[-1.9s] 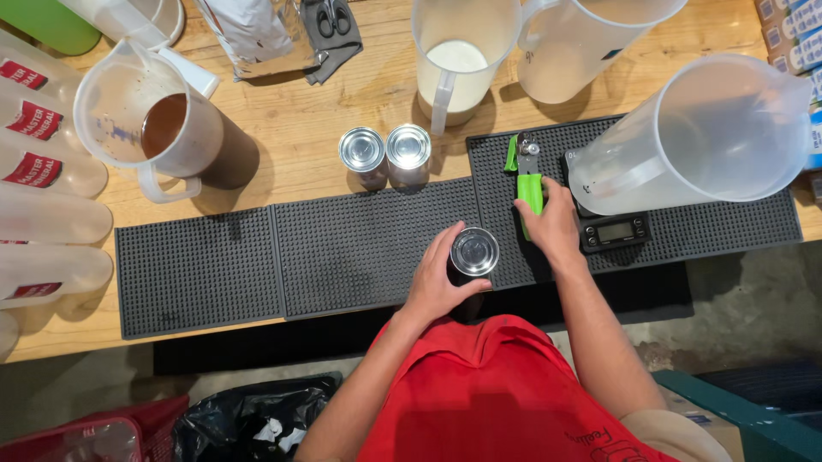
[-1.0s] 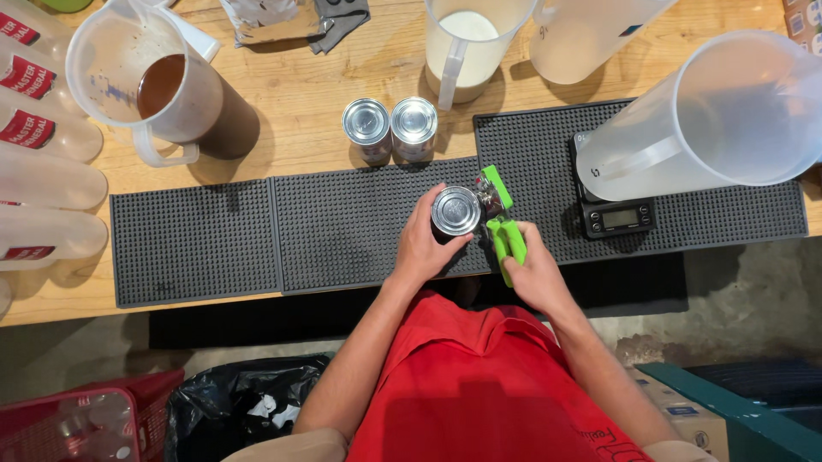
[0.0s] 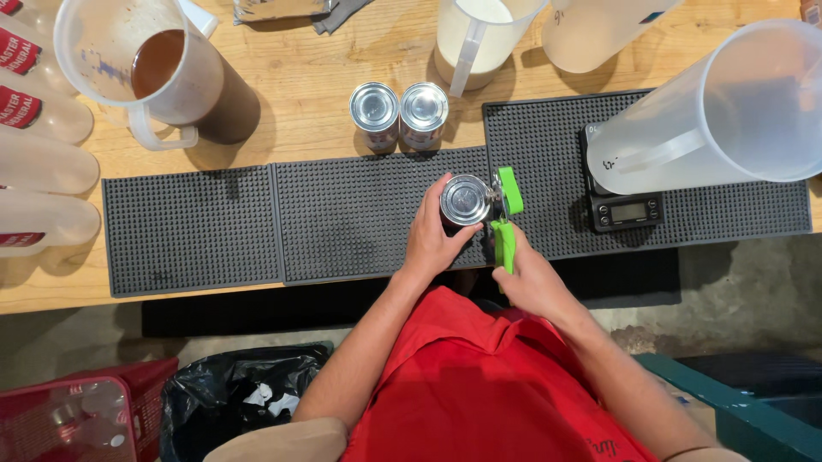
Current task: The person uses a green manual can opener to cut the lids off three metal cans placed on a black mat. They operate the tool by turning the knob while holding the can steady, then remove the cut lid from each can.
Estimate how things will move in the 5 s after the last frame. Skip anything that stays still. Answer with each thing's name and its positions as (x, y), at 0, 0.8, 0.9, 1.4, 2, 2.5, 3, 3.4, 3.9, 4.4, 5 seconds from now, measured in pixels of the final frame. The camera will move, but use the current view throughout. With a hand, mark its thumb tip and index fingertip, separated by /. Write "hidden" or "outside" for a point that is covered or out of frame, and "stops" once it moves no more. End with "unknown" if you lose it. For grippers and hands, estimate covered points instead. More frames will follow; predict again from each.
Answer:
green manual can opener: (502, 218) (499, 217) (499, 217) (500, 218) (499, 214) (502, 209) (501, 205) (500, 205) (510, 200) (497, 216) (497, 214)
left hand: (481, 226)/(448, 173) (480, 224)/(445, 175) (479, 223)/(445, 175) (479, 222)/(445, 174) (465, 229)/(450, 166) (471, 234)/(459, 174) (459, 234)/(460, 170) (460, 234)/(461, 172) (473, 227)/(439, 178) (464, 228)/(434, 172) (470, 233)/(442, 176)
right hand: (495, 269)/(498, 219) (496, 267)/(496, 219) (495, 266)/(495, 223) (492, 260)/(497, 237) (500, 263)/(507, 212) (518, 257)/(510, 199) (519, 253)/(507, 205) (519, 246)/(515, 219) (527, 245)/(522, 220) (504, 257)/(503, 240) (511, 253)/(490, 209)

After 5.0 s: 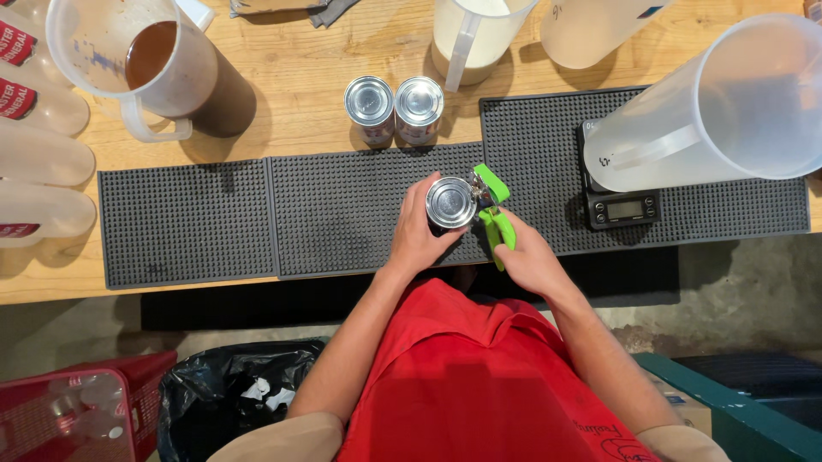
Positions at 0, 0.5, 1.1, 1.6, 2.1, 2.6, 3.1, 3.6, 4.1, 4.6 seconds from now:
green manual can opener: (492, 210) (490, 204) (491, 205) (493, 205) (491, 209) (488, 224) (488, 224) (487, 224) (486, 228) (485, 233)
left hand: (465, 230)/(437, 172) (463, 233)/(437, 180) (465, 232)/(438, 181) (464, 233)/(438, 181) (501, 265)/(484, 231) (515, 250)/(505, 247) (510, 256)/(504, 255) (508, 258)/(501, 254) (506, 264)/(499, 260) (506, 267)/(498, 262)
right hand: (506, 250)/(485, 205) (502, 241)/(487, 204) (496, 240)/(492, 215) (495, 238)/(496, 217) (492, 225)/(492, 221) (494, 204)/(485, 178) (491, 190)/(487, 182) (492, 170)/(489, 165) (491, 177)/(493, 174) (491, 222)/(486, 190)

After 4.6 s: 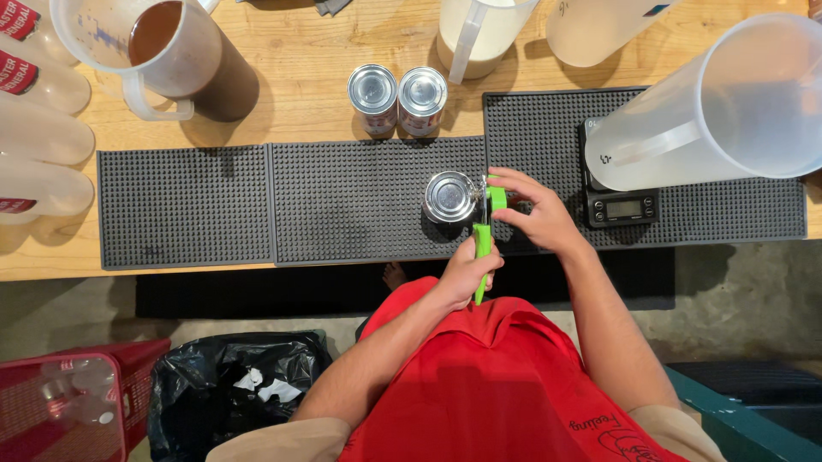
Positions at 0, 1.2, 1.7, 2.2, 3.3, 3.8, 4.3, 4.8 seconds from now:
green manual can opener: (484, 225) (482, 225) (478, 227) (477, 230) (477, 229) (482, 229) (481, 222) (511, 212)
left hand: (504, 260)/(497, 254) (492, 268)/(487, 262) (491, 269)/(486, 255) (479, 245)/(483, 252) (468, 228)/(476, 257) (469, 224)/(487, 252) (467, 229)/(491, 226) (455, 245)/(427, 223)
right hand: (490, 213)/(487, 181) (494, 180)/(492, 164) (481, 211)/(488, 188) (501, 177)/(490, 172) (476, 234)/(470, 216) (472, 238)/(482, 265) (472, 251)/(500, 248) (500, 237)/(517, 220)

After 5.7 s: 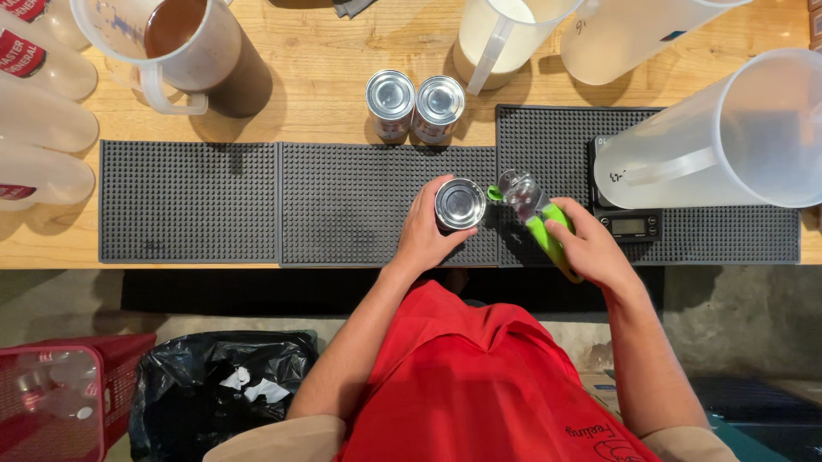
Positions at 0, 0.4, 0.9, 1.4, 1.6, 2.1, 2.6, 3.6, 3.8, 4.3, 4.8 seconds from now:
green manual can opener: (536, 214) (538, 201) (506, 198) (487, 170) (489, 177) (501, 189) (512, 184) (520, 198) (518, 200) (514, 197) (510, 196)
left hand: (476, 232)/(450, 178) (479, 233)/(452, 173) (474, 232)/(453, 175) (466, 228)/(451, 175) (465, 230)/(450, 174) (472, 228)/(452, 174) (478, 227)/(454, 177) (479, 234)/(469, 175) stops
right hand: (545, 221)/(544, 207) (544, 229)/(555, 186) (518, 195)/(531, 192) (479, 201)/(489, 206) (477, 205)/(491, 206) (522, 173)/(531, 175) (507, 185)/(514, 192) (530, 217)/(532, 185) (522, 219)/(526, 185) (513, 220)/(537, 190) (514, 213)/(523, 185)

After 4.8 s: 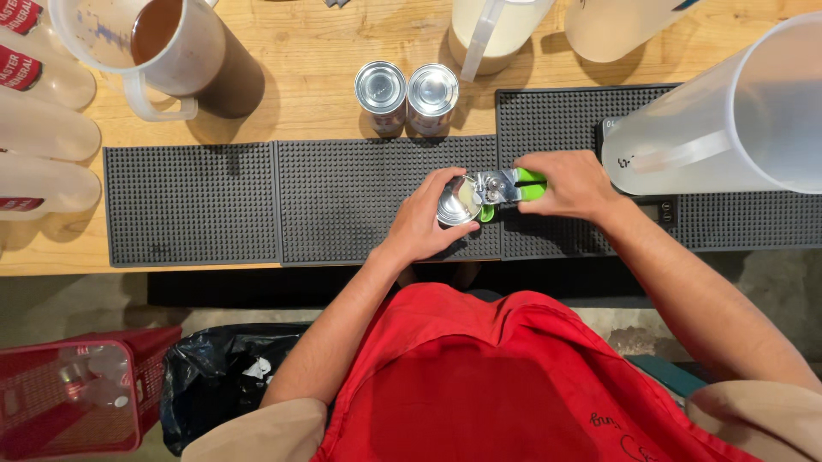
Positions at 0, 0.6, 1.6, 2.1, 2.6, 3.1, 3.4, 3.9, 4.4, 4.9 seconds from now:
green manual can opener: (510, 187) (506, 207) (487, 201) (488, 210) (495, 217) (495, 207) stops
silver metal can: (457, 201) (447, 198) (308, 67) stops
silver metal can: (381, 96) (381, 96) (381, 96) (379, 92) (439, 198) (451, 192) stops
left hand: (476, 228)/(464, 170) (474, 223)/(442, 166) (328, 83)/(272, 24) (402, 116)/(358, 60) (458, 222)/(429, 168) (466, 214)/(435, 162) (466, 213)/(435, 163) (471, 213)/(434, 166) (472, 211)/(432, 164) (459, 220)/(441, 161)
right hand: (515, 205)/(524, 176) (497, 229)/(512, 206) (479, 224)/(500, 197) (487, 227)/(495, 212) (498, 246)/(496, 227) (499, 240)/(493, 210) (497, 241)/(493, 211) (491, 243)/(498, 201) (482, 245)/(491, 209) (490, 238)/(492, 197)

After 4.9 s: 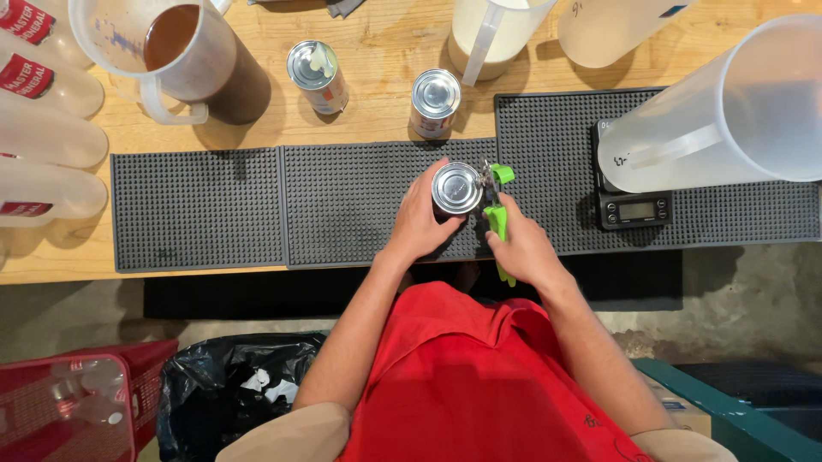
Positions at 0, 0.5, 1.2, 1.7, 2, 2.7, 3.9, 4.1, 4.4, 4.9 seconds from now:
left hand: (463, 218)/(444, 160) (465, 218)/(445, 164) (462, 222)/(436, 162) (473, 227)/(441, 166) (470, 232)/(447, 173) (465, 231)/(452, 169) (465, 230)/(451, 169) (474, 250)/(448, 235) (538, 236)/(518, 232) (518, 258)/(510, 251)
right hand: (493, 234)/(493, 195) (501, 228)/(491, 188) (511, 238)/(489, 200) (513, 231)/(493, 192) (514, 229)/(495, 191) (507, 229)/(493, 199) (500, 232)/(505, 208) (493, 229)/(500, 203) (512, 188)/(508, 160) (493, 169)/(495, 169)

